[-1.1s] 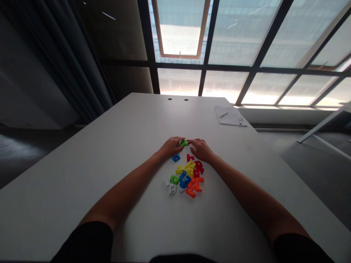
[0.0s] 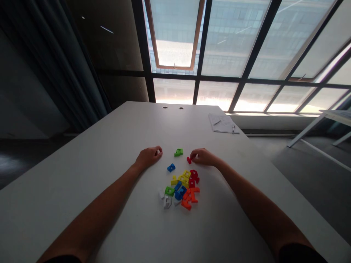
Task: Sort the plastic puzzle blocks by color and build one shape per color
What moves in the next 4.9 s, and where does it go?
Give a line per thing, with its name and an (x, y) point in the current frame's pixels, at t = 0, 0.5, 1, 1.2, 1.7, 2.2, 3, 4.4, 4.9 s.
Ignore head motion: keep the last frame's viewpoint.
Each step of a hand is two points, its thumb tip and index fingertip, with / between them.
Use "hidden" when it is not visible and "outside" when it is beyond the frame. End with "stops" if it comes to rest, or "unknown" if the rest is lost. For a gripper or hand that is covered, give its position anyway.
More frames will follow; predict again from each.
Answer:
red puzzle block: (189, 160) (194, 143) (181, 132) (178, 132) stops
red puzzle block: (194, 173) (194, 173) (194, 173) (194, 173) (194, 173) (193, 168) (179, 136) stops
right hand: (194, 160)/(191, 160) (196, 146)/(195, 146) (184, 138)/(182, 133) (183, 137)/(182, 131) (199, 157)/(192, 156) (197, 170)/(192, 168) (180, 140)/(178, 136) (192, 159)/(188, 160) (189, 169)/(188, 171)

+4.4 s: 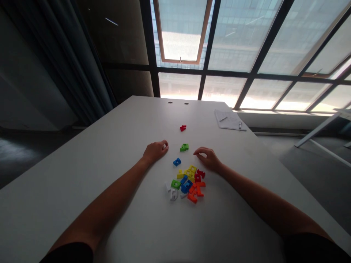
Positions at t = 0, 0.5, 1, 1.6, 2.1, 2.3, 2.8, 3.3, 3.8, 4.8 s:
yellow puzzle block: (192, 169) (193, 163) (195, 155) (196, 154) (198, 150) (199, 150) (201, 139) (199, 128) stops
yellow puzzle block: (188, 173) (188, 173) (188, 173) (188, 173) (188, 173) (188, 173) (188, 173) (188, 173) (188, 173) (197, 156)
right hand: (198, 154)/(194, 155) (195, 163)/(194, 165) (199, 157)/(199, 156) (198, 153)/(196, 153) (204, 154)/(202, 152) (205, 153)/(201, 150) (204, 144)/(200, 139) (198, 133)/(197, 128) (201, 142)/(198, 141) (200, 157)/(198, 157)

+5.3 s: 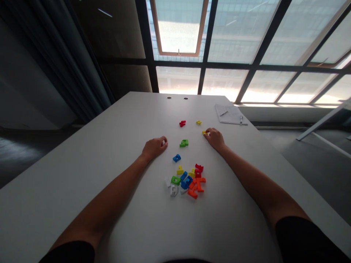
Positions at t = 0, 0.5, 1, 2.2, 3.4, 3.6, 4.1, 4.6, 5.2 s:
yellow puzzle block: (205, 133) (198, 126) (198, 125) stops
yellow puzzle block: (180, 170) (180, 170) (180, 170) (180, 170) (205, 125) (203, 124) stops
right hand: (205, 134)/(205, 133) (200, 128)/(199, 126) (198, 125)/(200, 120) (185, 176)/(181, 176) (207, 127)/(204, 125) (206, 127)/(204, 121) (204, 128)/(202, 122) (205, 133)/(203, 130) (198, 165)/(192, 171)

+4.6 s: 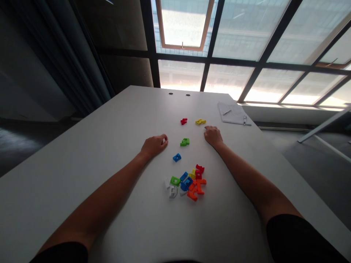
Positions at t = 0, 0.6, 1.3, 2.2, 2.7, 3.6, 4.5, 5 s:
yellow puzzle block: (192, 175) (192, 175) (200, 135) (199, 124) stops
red puzzle block: (200, 169) (200, 169) (200, 169) (200, 169) (200, 169) (202, 163) (201, 158) (199, 141)
right hand: (206, 132)/(205, 128) (199, 165)/(192, 172) (204, 134)/(201, 135) (200, 131)/(198, 127) (200, 131)/(199, 126) (203, 170)/(199, 166) (204, 158)/(200, 158) (201, 145)/(197, 140)

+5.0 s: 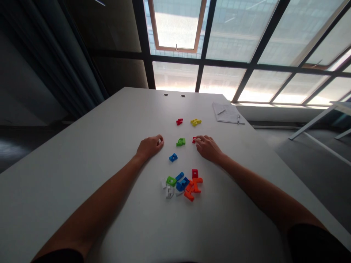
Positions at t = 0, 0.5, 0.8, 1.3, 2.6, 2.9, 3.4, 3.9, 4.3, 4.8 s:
red puzzle block: (195, 140) (186, 126) (186, 126) (186, 124) (180, 122) stops
red puzzle block with hole: (195, 173) (195, 173) (195, 173) (195, 173) (195, 173) (194, 173) (199, 149) (187, 128) (185, 122) (183, 122)
right hand: (197, 145)/(193, 140) (189, 128)/(186, 128) (189, 128)/(186, 127) (188, 125)/(187, 126) (197, 149)/(193, 151) (200, 172)/(195, 174) (199, 150)/(198, 149) (189, 129)/(187, 130) (189, 125)/(186, 126) (187, 124)/(183, 121)

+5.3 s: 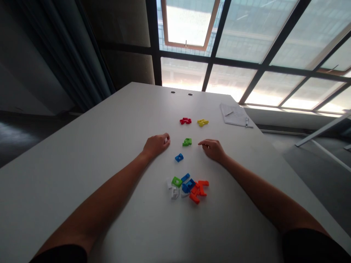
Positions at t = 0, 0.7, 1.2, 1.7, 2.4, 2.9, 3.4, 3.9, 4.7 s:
orange puzzle block: (204, 183) (210, 155) (214, 145) (205, 137) stops
orange puzzle block: (202, 191) (202, 191) (202, 191) (202, 191) (202, 191) (202, 191) (203, 190) (208, 155) (209, 139)
right hand: (203, 143)/(198, 143) (211, 156)/(209, 157) (215, 150)/(213, 143) (209, 140)/(204, 138) (210, 140)/(205, 138) (208, 141)/(203, 138) (202, 186)/(198, 175) (209, 159)/(206, 158) (210, 141)/(209, 140)

